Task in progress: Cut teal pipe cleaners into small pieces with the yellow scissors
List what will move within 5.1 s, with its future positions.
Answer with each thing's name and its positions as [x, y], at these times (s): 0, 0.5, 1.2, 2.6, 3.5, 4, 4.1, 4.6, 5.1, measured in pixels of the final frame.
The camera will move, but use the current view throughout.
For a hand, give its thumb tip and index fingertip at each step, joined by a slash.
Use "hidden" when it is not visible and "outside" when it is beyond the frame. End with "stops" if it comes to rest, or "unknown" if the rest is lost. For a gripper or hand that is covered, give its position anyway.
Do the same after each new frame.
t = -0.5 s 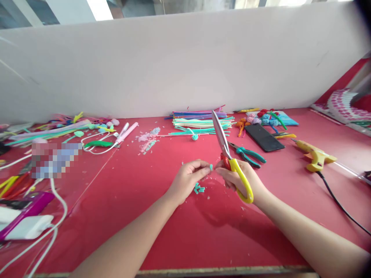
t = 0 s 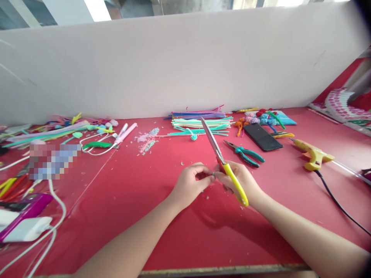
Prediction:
yellow-handled scissors: [223, 161] [214, 167] [214, 167] [226, 158] [214, 167] stops
small teal pipe cleaner piece: [213, 175] [189, 153] [185, 150] [212, 169] [191, 154] [184, 151] stops
left hand: [214, 177]/[216, 179] [189, 158]/[190, 155] [186, 156]/[187, 153] [211, 172]/[214, 177] [190, 160]/[191, 157] [185, 156]/[185, 153] stops
right hand: [218, 176]/[218, 178] [214, 179]/[224, 178] [216, 178]/[225, 177] [219, 171]/[216, 171] [214, 178]/[222, 174] [214, 178]/[224, 176] [214, 178]/[224, 176] [215, 179]/[225, 178] [215, 178]/[226, 180]

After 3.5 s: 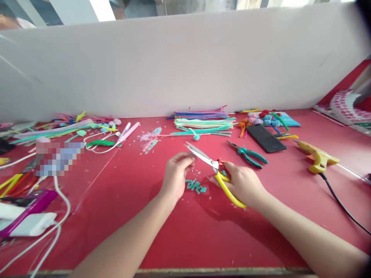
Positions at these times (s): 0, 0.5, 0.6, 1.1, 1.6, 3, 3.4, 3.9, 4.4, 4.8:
yellow-handled scissors: [217, 167] [217, 168] [217, 168] [217, 168] [217, 168] [228, 163] [219, 167] [218, 169] [218, 168] [220, 166]
small teal pipe cleaner piece: [194, 154] [188, 150] [188, 150] [187, 150] [188, 150] [215, 171] [191, 152] [188, 149] [188, 148] [190, 151]
left hand: [194, 159]/[194, 157] [188, 156]/[189, 153] [189, 156]/[189, 153] [188, 156]/[189, 153] [188, 155]/[189, 154] [214, 173]/[215, 176] [190, 156]/[190, 153] stops
right hand: [217, 178]/[225, 175] [217, 178]/[226, 177] [217, 178]/[227, 177] [218, 179]/[228, 179] [218, 178]/[229, 180] [221, 175]/[223, 177] [218, 177]/[227, 176] [217, 179]/[227, 178] [217, 179]/[229, 180] [218, 176]/[229, 181]

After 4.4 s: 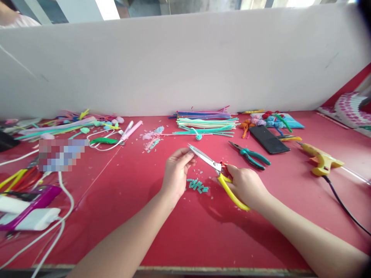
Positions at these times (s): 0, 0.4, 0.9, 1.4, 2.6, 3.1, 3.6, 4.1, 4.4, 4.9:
yellow-handled scissors: [220, 168] [223, 166] [232, 161] [234, 160] [226, 161] [224, 162] [225, 168] [225, 167] [221, 166] [219, 168]
small teal pipe cleaner piece: [191, 148] [194, 150] [216, 173] [217, 172] hidden hidden hidden hidden hidden hidden
small teal pipe cleaner piece: hidden hidden hidden hidden hidden hidden [218, 178] [215, 173] [195, 151] [193, 148]
left hand: [192, 155]/[193, 152] [195, 156]/[194, 154] [217, 175]/[216, 178] [217, 176]/[216, 179] [203, 179]/[207, 182] [206, 187]/[207, 191] [217, 180]/[217, 182] [216, 175]/[216, 177] [195, 155]/[195, 152] [193, 154]/[193, 150]
right hand: [220, 179]/[231, 180] [221, 176]/[231, 182] [223, 173]/[222, 175] [226, 172]/[230, 179] [231, 169]/[233, 169] [229, 172]/[230, 171] [224, 178]/[225, 181] [223, 177]/[229, 179] [221, 177]/[229, 176] [219, 178]/[229, 177]

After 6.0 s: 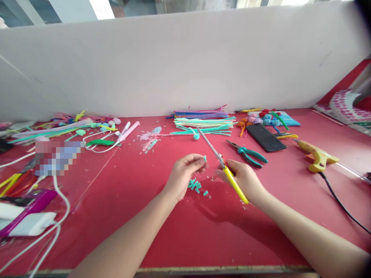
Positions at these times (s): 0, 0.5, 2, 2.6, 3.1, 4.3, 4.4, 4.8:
small teal pipe cleaner piece: [205, 158] [216, 175] [188, 149] [188, 149] [215, 171] [188, 148] stops
left hand: [204, 162]/[206, 161] [216, 176]/[218, 178] [190, 155]/[191, 152] [189, 154]/[191, 151] [216, 174]/[219, 179] [190, 154]/[191, 152] stops

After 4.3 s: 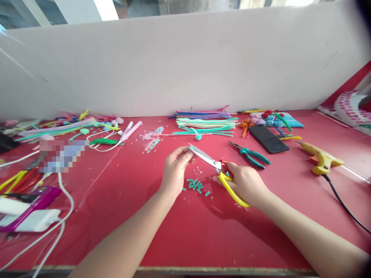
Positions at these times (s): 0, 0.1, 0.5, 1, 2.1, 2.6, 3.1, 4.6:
yellow-handled scissors: [220, 167] [220, 167] [220, 167] [220, 167] [229, 162] [230, 163] [234, 160] [229, 160]
small teal pipe cleaner piece: [191, 148] [191, 147] [191, 147] [191, 147] [210, 162] [219, 177] [220, 177] hidden
left hand: [193, 154]/[194, 152] [192, 154]/[193, 152] [192, 153]/[194, 151] [192, 153]/[194, 151] [209, 165]/[211, 167] [221, 180]/[219, 184] [206, 162]/[205, 169] [199, 163]/[199, 165]
right hand: [220, 177]/[228, 176] [220, 177]/[228, 176] [220, 178]/[228, 175] [221, 177]/[230, 178] [224, 171]/[225, 174] [225, 178]/[227, 180] [227, 175]/[228, 179] [233, 166]/[236, 169]

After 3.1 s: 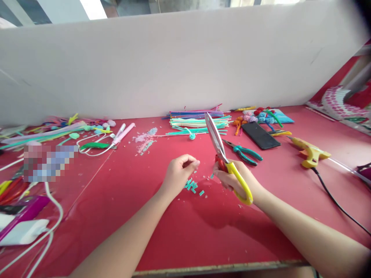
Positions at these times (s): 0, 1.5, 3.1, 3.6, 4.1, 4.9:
yellow-handled scissors: [225, 159] [222, 159] [213, 163] [213, 158] [217, 163] [219, 171]
small teal pipe cleaner piece: hidden hidden [209, 173] [198, 159] [194, 156] [189, 154]
left hand: [198, 162]/[198, 169] [192, 164]/[192, 166] [209, 176]/[209, 175] [200, 161]/[201, 164] [195, 161]/[196, 161] [189, 159]/[188, 156]
right hand: [219, 174]/[220, 178] [226, 165]/[229, 167] [213, 173]/[217, 176] [217, 167]/[221, 165] [219, 173]/[223, 168] [221, 181]/[228, 177]

